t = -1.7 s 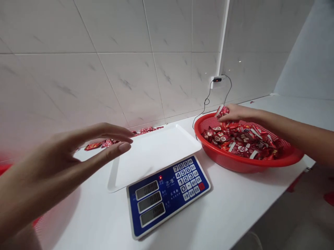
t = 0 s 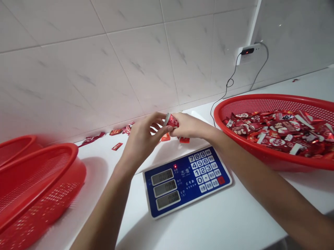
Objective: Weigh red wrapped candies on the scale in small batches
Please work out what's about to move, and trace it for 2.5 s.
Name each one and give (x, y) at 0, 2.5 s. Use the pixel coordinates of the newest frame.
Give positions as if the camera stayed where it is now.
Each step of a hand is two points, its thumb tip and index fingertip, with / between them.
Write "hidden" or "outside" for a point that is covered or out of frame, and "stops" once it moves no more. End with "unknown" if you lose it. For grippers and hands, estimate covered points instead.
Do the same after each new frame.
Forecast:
bunch of red wrapped candies: (173, 123) (221, 95)
left hand: (171, 126)/(170, 122) (166, 139)/(162, 123)
right hand: (173, 136)/(169, 129) (203, 99)/(208, 95)

